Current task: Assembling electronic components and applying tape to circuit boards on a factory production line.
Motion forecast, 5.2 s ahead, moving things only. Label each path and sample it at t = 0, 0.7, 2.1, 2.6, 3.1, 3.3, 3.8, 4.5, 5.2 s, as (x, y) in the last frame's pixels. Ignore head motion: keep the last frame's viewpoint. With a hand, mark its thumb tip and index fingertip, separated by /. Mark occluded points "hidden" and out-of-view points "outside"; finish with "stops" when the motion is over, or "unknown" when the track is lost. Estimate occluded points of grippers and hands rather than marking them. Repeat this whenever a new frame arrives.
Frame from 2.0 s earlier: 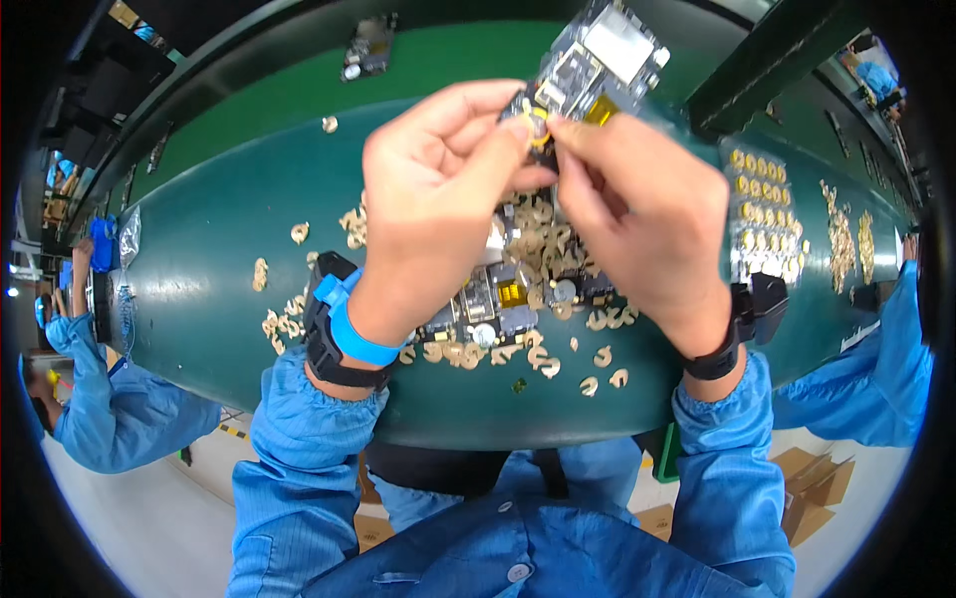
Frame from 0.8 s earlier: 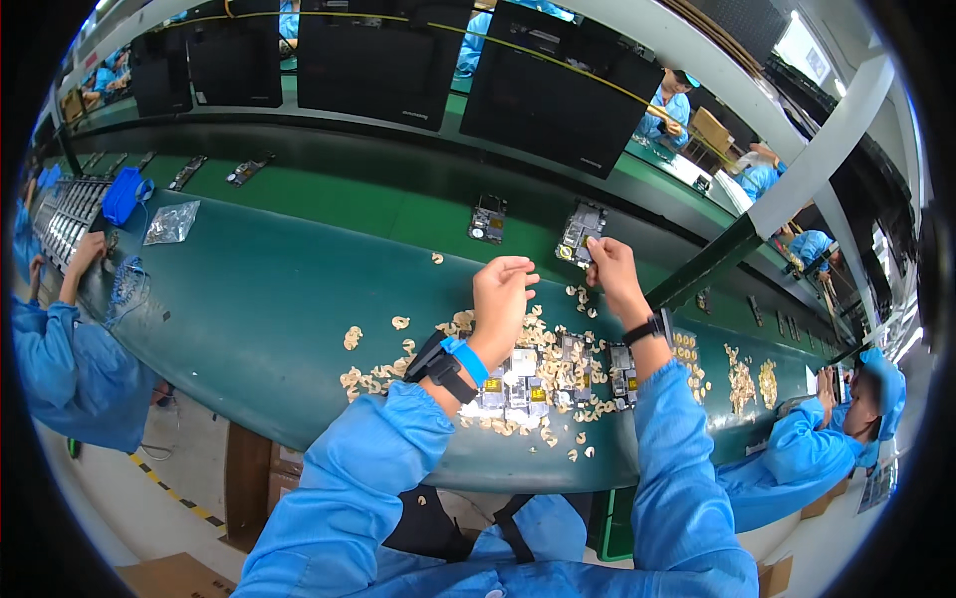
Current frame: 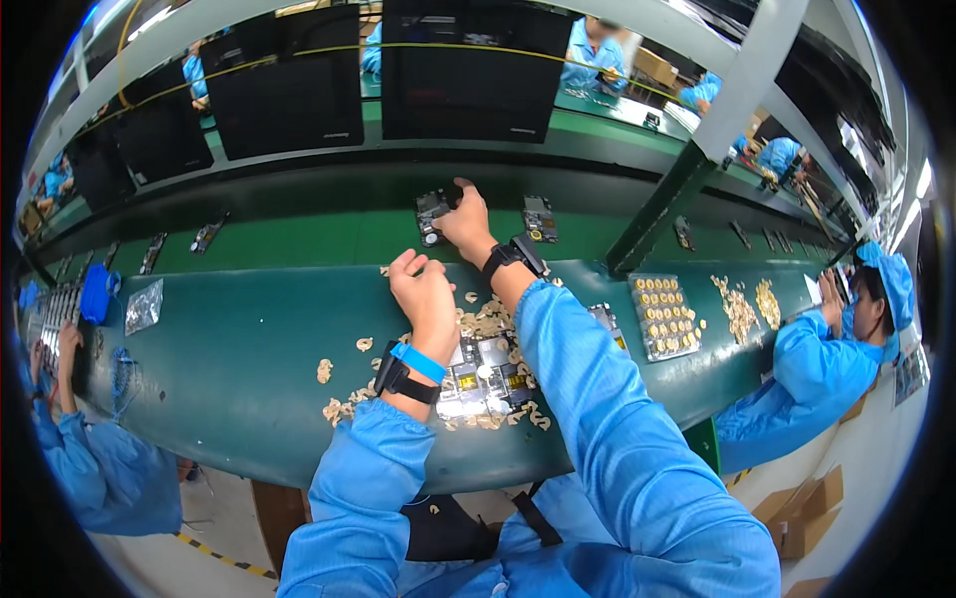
black circuit board with metal shields: (433, 217) (506, 218) (564, 249) (573, 262) (569, 269) (568, 266) (562, 264) (562, 262) (573, 271)
yellow adhesive ring: hidden hidden (690, 311) (549, 285) (531, 283) (524, 282) (531, 288) (522, 279) (534, 286)
left hand: (435, 263)/(414, 250) (460, 247)/(465, 242) (492, 270)/(502, 263) (528, 294)/(533, 290) (526, 282)/(534, 287) (519, 280)/(524, 282) (525, 284)/(527, 284) (514, 275)/(520, 277) (525, 286)/(531, 289)
right hand: (438, 220)/(455, 185) (615, 279)/(617, 268) (692, 312)/(694, 303) (566, 281)/(559, 266) (548, 296)/(541, 282) (548, 289)/(548, 274) (543, 297)/(545, 291) (555, 335)/(564, 334) (546, 296)/(550, 280)

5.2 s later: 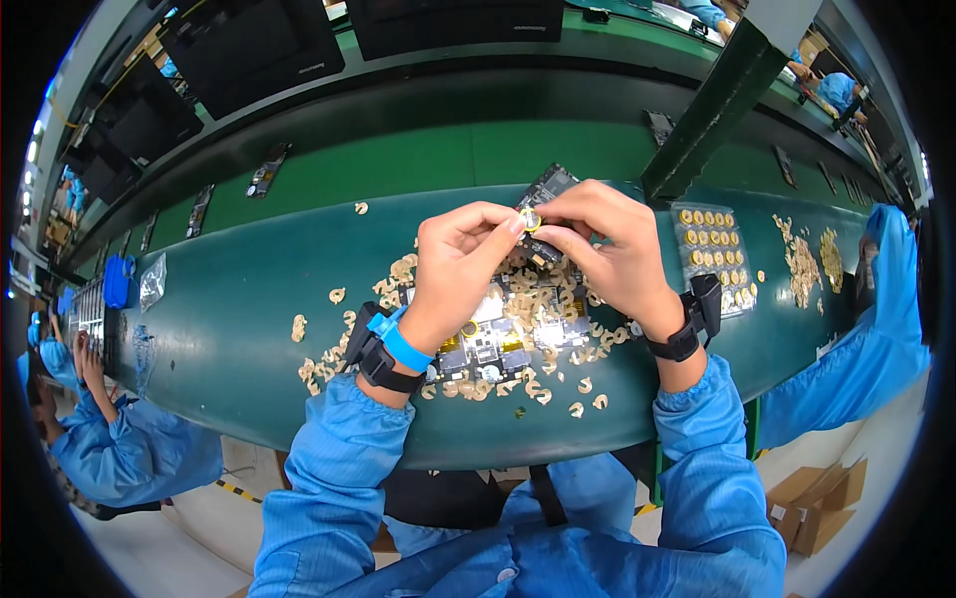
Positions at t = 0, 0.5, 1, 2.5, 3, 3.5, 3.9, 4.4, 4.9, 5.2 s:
black circuit board with metal shields: (547, 209) (557, 199) (563, 189) (564, 183) (563, 180) stops
left hand: (517, 221)/(528, 224) (511, 217)/(518, 190) (515, 217)/(530, 194) (524, 226)/(527, 192) (521, 225)/(527, 189) (522, 229)/(523, 195) (522, 227)/(525, 194) (514, 218)/(515, 188) (515, 222)/(514, 190) (518, 226)/(520, 197)
right hand: (546, 234)/(549, 213) (557, 212)/(555, 214) (546, 225)/(550, 226) (545, 227)/(553, 225) (543, 225)/(548, 217) (542, 228)/(546, 221) (542, 229)/(546, 221) (556, 207)/(571, 205) (534, 221)/(575, 220) (535, 221)/(580, 219)

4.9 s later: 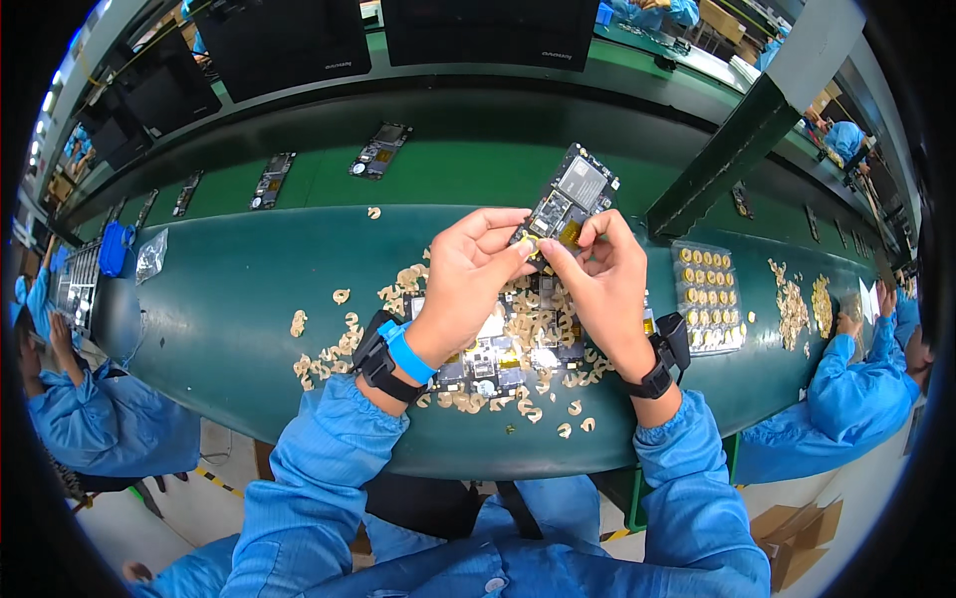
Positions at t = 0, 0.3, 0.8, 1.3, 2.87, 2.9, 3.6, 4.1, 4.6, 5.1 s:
black circuit board with metal shields: (568, 202) (572, 205) (573, 207) (564, 211) hidden hidden (606, 163) stops
black circuit board with metal shields: (379, 149) (379, 149) (379, 149) (379, 149) (379, 149) (379, 149) (474, 182) (547, 209) stops
left hand: (527, 244)/(529, 213) (529, 249)/(534, 221) (527, 252)/(531, 223) (513, 245)/(528, 223) (492, 210)/(481, 186) (492, 209)/(480, 185) (470, 196)/(484, 193) (501, 217)/(515, 198) (505, 225)/(501, 181) (504, 220)/(503, 178)
right hand: (545, 245)/(584, 249) (546, 245)/(589, 248) (549, 246)/(590, 252) (550, 242)/(577, 249) (528, 147)/(547, 130) (504, 142)/(527, 127) (518, 199)/(540, 162) (695, 308)/(699, 291) (748, 317)/(751, 307) (746, 327)/(747, 317)

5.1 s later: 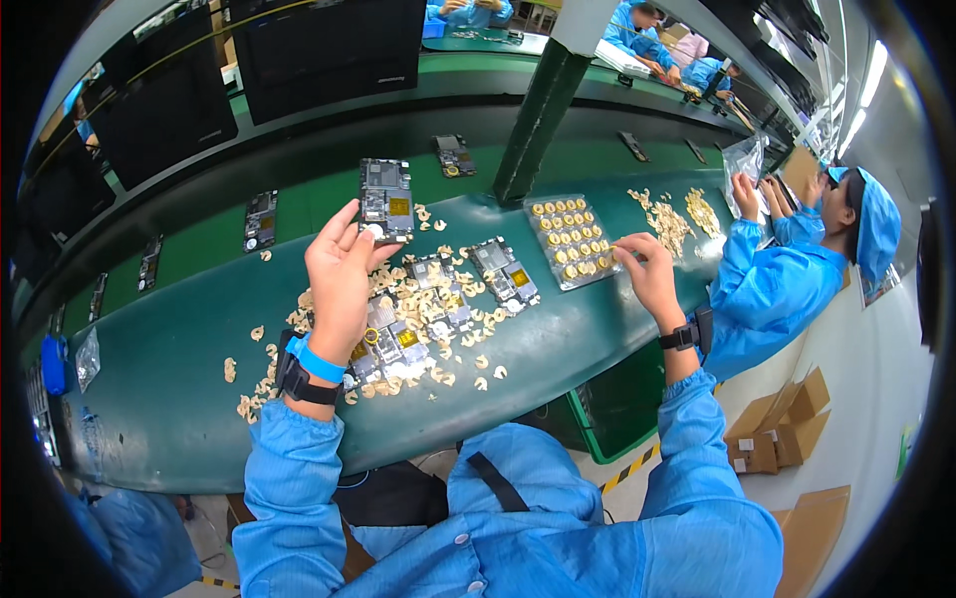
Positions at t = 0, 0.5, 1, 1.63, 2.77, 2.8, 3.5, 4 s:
black circuit board with metal shields: (385, 200) (395, 205) (389, 202) (407, 209) (401, 208) (401, 208) (405, 237) (410, 224)
yellow adhesive ring: (615, 250) (400, 229) (390, 231) stops
left hand: (368, 230)/(360, 198) (382, 243)/(398, 246) (383, 236)/(394, 236) (384, 238)/(397, 241) (389, 243)/(395, 238) (389, 244)/(396, 239) (372, 238)/(381, 244) (373, 242)/(380, 242)
right hand: (620, 253)/(617, 245) (409, 225)/(400, 223) (405, 235)/(402, 224) (409, 236)/(409, 229) (406, 245)/(407, 237) (405, 246)/(406, 237) (410, 236)/(412, 232) (400, 242)/(404, 232)

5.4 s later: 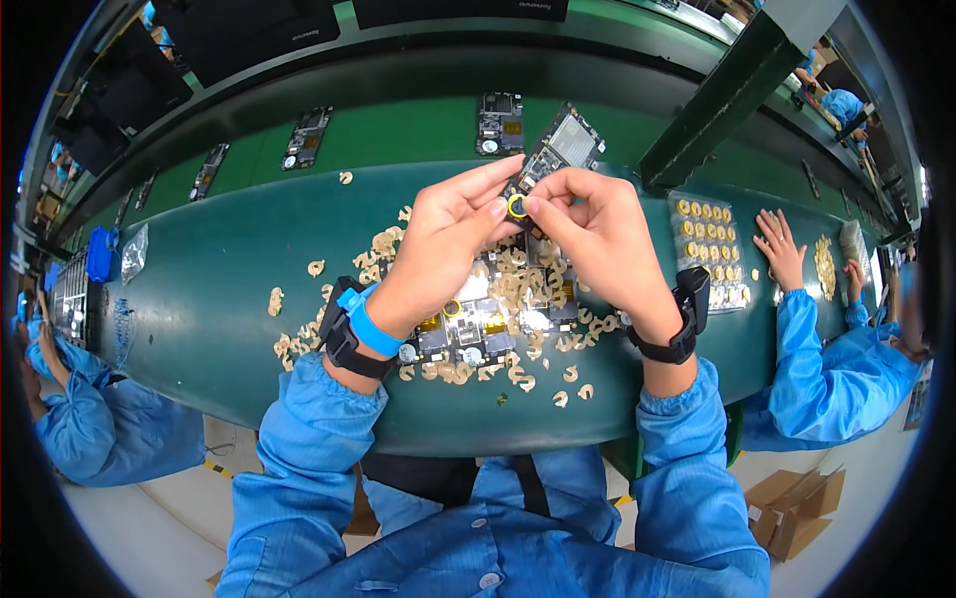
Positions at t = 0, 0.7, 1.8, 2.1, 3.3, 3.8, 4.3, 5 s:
black circuit board with metal shields: (556, 161) (557, 170) (562, 174) (561, 176) (562, 170) (562, 177) stops
left hand: (506, 200)/(517, 157) (508, 205)/(520, 162) (517, 216)/(523, 165) (514, 212)/(526, 165) stops
right hand: (535, 201)/(539, 207) (540, 204)/(542, 209) (537, 216)/(543, 214) (534, 217)/(546, 218) (540, 213)/(544, 210) (545, 217)/(547, 215) stops

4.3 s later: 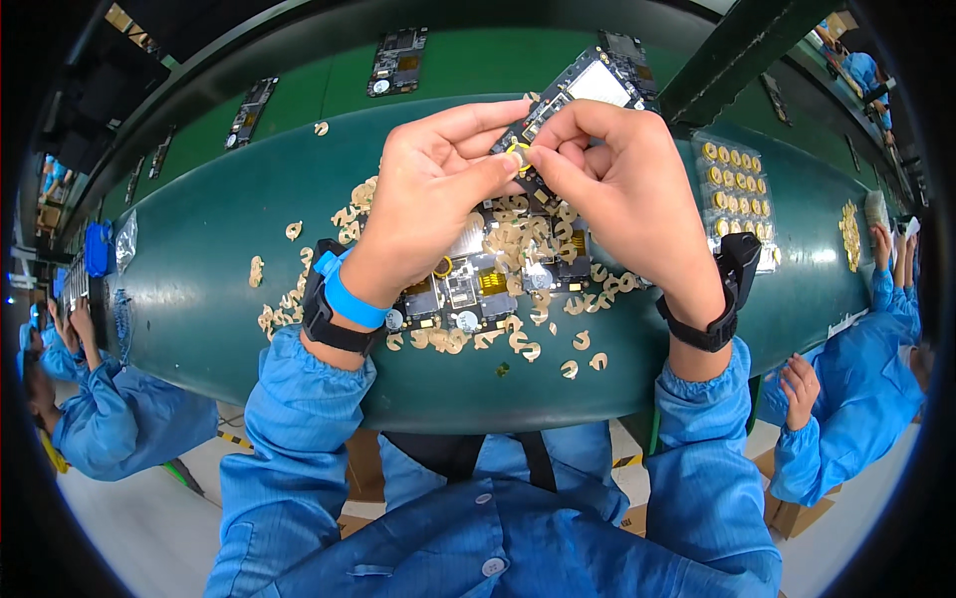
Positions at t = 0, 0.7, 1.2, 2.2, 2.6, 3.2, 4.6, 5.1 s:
black circuit board with metal shields: (572, 114) (570, 116) (569, 120) (551, 106) (547, 108) (549, 108) (554, 82) (546, 78)
yellow adhesive ring: (518, 155) (523, 160) (523, 163) (504, 144) (502, 148) (508, 148) (509, 134) (510, 124)
left hand: (513, 155)/(523, 102) (514, 158)/(530, 101) (514, 161)/(529, 104) (494, 135)/(509, 95) (496, 141)/(508, 97) (501, 142)/(511, 98) (489, 150)/(513, 79) (504, 129)/(514, 78)
right hand: (543, 160)/(553, 156) (548, 160)/(555, 158) (548, 165)/(556, 162) (569, 112)/(574, 116) (583, 98)/(593, 108) (579, 101)/(591, 112) (532, 148)/(530, 126) (526, 146)/(530, 129)

